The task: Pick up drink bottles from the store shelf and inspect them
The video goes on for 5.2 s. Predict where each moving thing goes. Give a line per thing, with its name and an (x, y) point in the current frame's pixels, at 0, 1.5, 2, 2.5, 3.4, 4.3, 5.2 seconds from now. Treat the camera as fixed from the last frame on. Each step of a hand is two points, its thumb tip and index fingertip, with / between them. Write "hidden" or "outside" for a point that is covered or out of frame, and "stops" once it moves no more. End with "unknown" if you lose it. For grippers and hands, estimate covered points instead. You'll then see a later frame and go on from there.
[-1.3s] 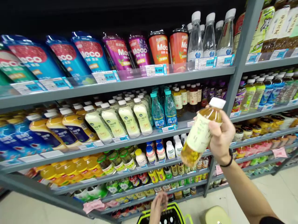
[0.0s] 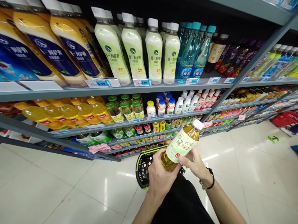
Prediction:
tea bottle with pale green label and white cap: (181, 147) (172, 160) (171, 160) (170, 160) (178, 166) stops
left hand: (178, 159)/(166, 149) (161, 170)/(178, 178) (159, 169)/(177, 186) (159, 169)/(175, 183) (171, 186)/(173, 158) (170, 185)/(172, 159) (171, 187)/(173, 163)
right hand: (180, 158)/(176, 143) (175, 162)/(175, 140) (172, 160)/(173, 143) (171, 161)/(172, 142) (176, 165)/(176, 155) (177, 163)/(175, 154) (177, 165)/(173, 157)

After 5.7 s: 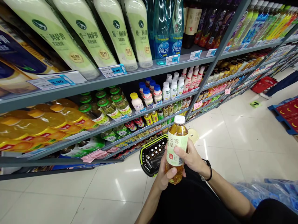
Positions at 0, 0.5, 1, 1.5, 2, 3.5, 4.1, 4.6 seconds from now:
tea bottle with pale green label and white cap: (176, 150) (179, 152) (179, 154) (180, 153) (190, 144) (251, 127) (240, 127) (232, 132)
left hand: (173, 170)/(172, 148) (175, 173)/(176, 149) (180, 179)/(177, 146) (182, 176)/(183, 150) (196, 170)/(196, 154) (251, 135)/(250, 138) (234, 131)/(241, 131) (227, 138)/(221, 136)
right hand: (174, 149)/(170, 142) (175, 152)/(173, 143) (175, 160)/(175, 146) (175, 157)/(175, 145) (188, 144)/(186, 139) (259, 111)/(247, 110) (247, 114)/(235, 111) (229, 128)/(222, 122)

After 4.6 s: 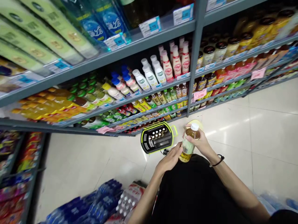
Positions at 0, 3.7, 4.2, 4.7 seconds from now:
right hand: (184, 139)/(185, 128) outside outside outside

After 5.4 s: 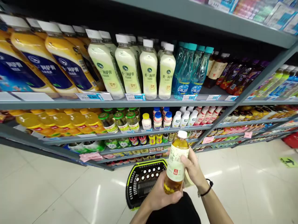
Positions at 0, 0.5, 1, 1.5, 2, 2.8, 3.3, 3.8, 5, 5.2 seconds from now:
tea bottle with pale green label and white cap: (177, 164) (153, 180) (151, 181) (154, 181) (151, 183) (153, 186) (149, 192) (146, 195) (163, 196) (177, 198)
left hand: (183, 196)/(183, 190) (137, 214)/(159, 207) (136, 218)/(157, 212) (140, 210)/(160, 208) (138, 215)/(160, 209) (138, 217)/(160, 215) (134, 223)/(157, 222) outside outside outside
right hand: (180, 158)/(176, 144) (160, 179)/(166, 148) (156, 185)/(162, 150) (159, 179)/(164, 150) (157, 183)/(160, 154) (157, 189)/(163, 157) (154, 193)/(159, 160) (151, 198)/(158, 163) (170, 196)/(174, 168) (184, 194)/(186, 168)

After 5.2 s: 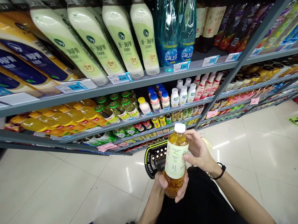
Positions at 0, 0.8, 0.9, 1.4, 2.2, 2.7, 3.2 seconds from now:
tea bottle with pale green label and white cap: (176, 161) (238, 148) (243, 146) (245, 142) (242, 137) (249, 142) (253, 144)
left hand: (165, 185)/(185, 182) (227, 170)/(242, 169) (234, 169)/(248, 167) (251, 166)/(245, 155) (248, 153)/(234, 144) (245, 156)/(235, 146) (243, 156)/(237, 146)
right hand: (182, 158)/(183, 136) (249, 144)/(242, 121) (254, 141)/(245, 120) (254, 138)/(246, 118) (256, 131)/(241, 122) (258, 127)/(247, 127) (263, 131)/(255, 133)

